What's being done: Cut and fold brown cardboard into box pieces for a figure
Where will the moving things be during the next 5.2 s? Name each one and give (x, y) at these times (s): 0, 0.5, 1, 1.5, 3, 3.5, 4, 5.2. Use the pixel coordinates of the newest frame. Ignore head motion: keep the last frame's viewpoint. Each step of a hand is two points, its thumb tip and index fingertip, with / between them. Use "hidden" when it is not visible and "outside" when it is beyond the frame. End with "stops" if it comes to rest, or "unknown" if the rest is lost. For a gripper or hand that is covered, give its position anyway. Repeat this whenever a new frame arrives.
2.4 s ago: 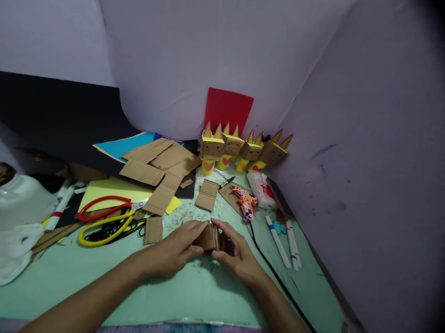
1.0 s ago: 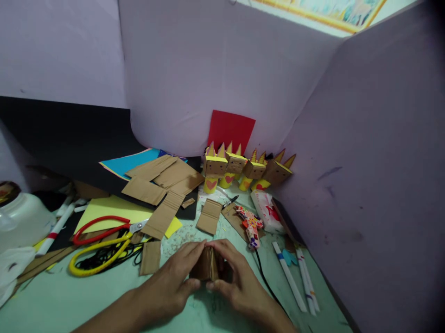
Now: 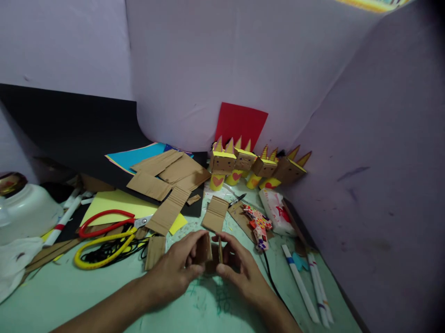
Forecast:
long folded cardboard strip: (211, 253) (210, 257) (213, 262) (214, 263) (216, 280) stops
creased corrugated cardboard strip: (169, 209) (169, 209) (169, 209) (169, 209) (215, 231) (223, 242) (221, 245) (216, 257)
left hand: (200, 268)/(207, 234) (204, 274)/(216, 241) (209, 280)/(220, 248) (204, 277)/(213, 241) (195, 247)/(213, 243) (209, 257)/(215, 227) (210, 260)/(213, 224) (199, 273)/(212, 240)
right hand: (218, 268)/(216, 236) (214, 273)/(214, 237) (211, 278)/(212, 242) (214, 283)/(217, 237) (244, 247)/(234, 235) (238, 261)/(241, 258) (231, 267)/(238, 242) (224, 287)/(229, 249)

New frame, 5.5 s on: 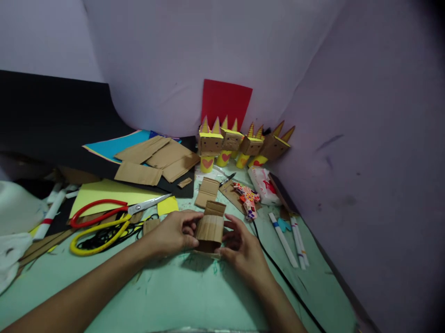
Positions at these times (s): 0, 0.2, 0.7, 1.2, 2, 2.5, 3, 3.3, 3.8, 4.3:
left hand: (196, 246)/(208, 220) (192, 244)/(208, 218) (193, 244)/(207, 218) (196, 240)/(208, 221) (199, 241)/(208, 219) (197, 240)/(207, 222) (205, 220)/(205, 219) (205, 220)/(204, 216) (203, 222)/(205, 201) (205, 223)/(211, 208)
right hand: (217, 252)/(222, 216) (218, 249)/(217, 221) (222, 248)/(215, 222) (220, 247)/(215, 219) (217, 250)/(217, 218) (223, 238)/(215, 218) (222, 231)/(218, 218) (217, 231)/(231, 201) (216, 233)/(221, 208) (218, 234)/(218, 216)

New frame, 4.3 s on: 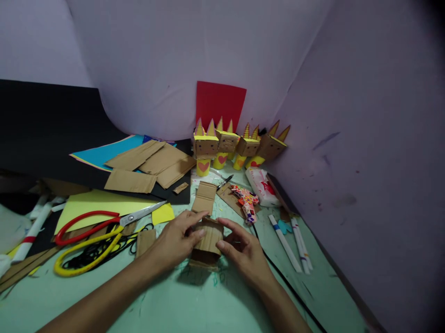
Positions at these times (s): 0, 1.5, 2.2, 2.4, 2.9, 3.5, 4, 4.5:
long folded cardboard strip: (204, 259) (197, 256) (214, 266) (221, 263) hidden hidden hidden hidden
creased corrugated cardboard strip: (209, 240) (208, 223) (210, 242) (213, 242) (219, 257) (219, 263) (216, 241) (219, 234)
left hand: (202, 231)/(209, 214) (200, 221)/(200, 225) (201, 228)/(214, 251) (200, 230)/(218, 256) (219, 256)/(212, 249) (232, 288)/(226, 287) (225, 252)/(225, 257) (235, 256)/(237, 251)
right hand: (217, 242)/(216, 222) (221, 226)/(221, 213) (242, 202)/(222, 206) (243, 209)/(225, 202) (232, 211)/(217, 218) (230, 216)/(220, 225) (219, 220)/(225, 205) (223, 209)/(220, 210)

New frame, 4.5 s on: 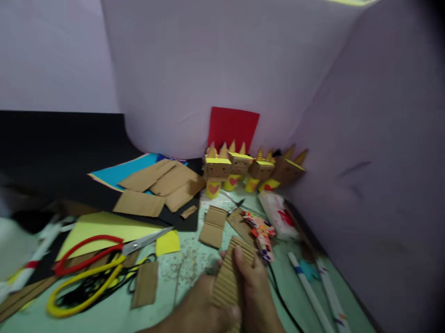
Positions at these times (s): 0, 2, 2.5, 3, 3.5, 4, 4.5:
long folded cardboard strip: hidden (224, 298) (219, 301) (221, 300) (223, 299) (221, 304) (219, 308)
creased corrugated cardboard strip: (230, 277) (251, 265) (249, 267) (262, 248) (252, 261) (250, 264) (249, 264)
wide rectangular cardboard piece: (139, 204) (139, 204) (139, 204) (139, 204) (139, 204) (139, 204) (152, 233)
small creased cardboard piece: (213, 227) (213, 227) (213, 227) (213, 227) (215, 220) (200, 225) (200, 225)
right hand: (235, 245)/(231, 243) (252, 239)/(243, 240) (251, 241)/(241, 240) (256, 238)/(247, 240) (255, 234)/(248, 237) (250, 238)/(243, 240) (247, 238)/(241, 240)

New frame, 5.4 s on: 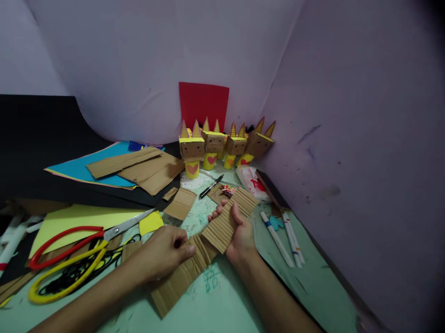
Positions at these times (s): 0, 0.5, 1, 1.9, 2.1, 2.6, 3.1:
long folded cardboard strip: (207, 248) (209, 248) (215, 243) (224, 202) (226, 194) (204, 175) (160, 204)
creased corrugated cardboard strip: (228, 220) (239, 218) (232, 221) (214, 221) (209, 221) (191, 191) (200, 211)
wide rectangular cardboard piece: (177, 277) (194, 226) (188, 255) (188, 284) (180, 275) (155, 242) (163, 283)
left hand: (194, 250)/(178, 256) (188, 236)/(187, 224) (193, 240)/(191, 231) (204, 252)/(200, 252) (199, 240)/(196, 240) (169, 212)/(171, 212) (182, 244)/(173, 258)
right hand: (232, 200)/(225, 203) (244, 198)/(236, 201) (236, 200)/(230, 202) unknown

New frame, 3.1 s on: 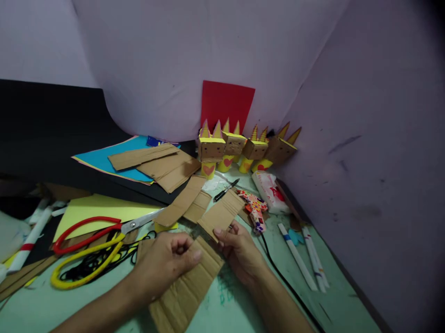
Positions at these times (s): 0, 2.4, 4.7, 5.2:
creased corrugated cardboard strip: (221, 215) (192, 218) (196, 208) (196, 208)
floral hot glue gun: (254, 209) (267, 209) hidden hidden
left hand: (203, 248)/(192, 261) (188, 229)/(201, 219) (189, 229)/(207, 217) (189, 228)/(207, 217)
right hand: (214, 229)/(215, 215) (250, 234)/(236, 221) unknown

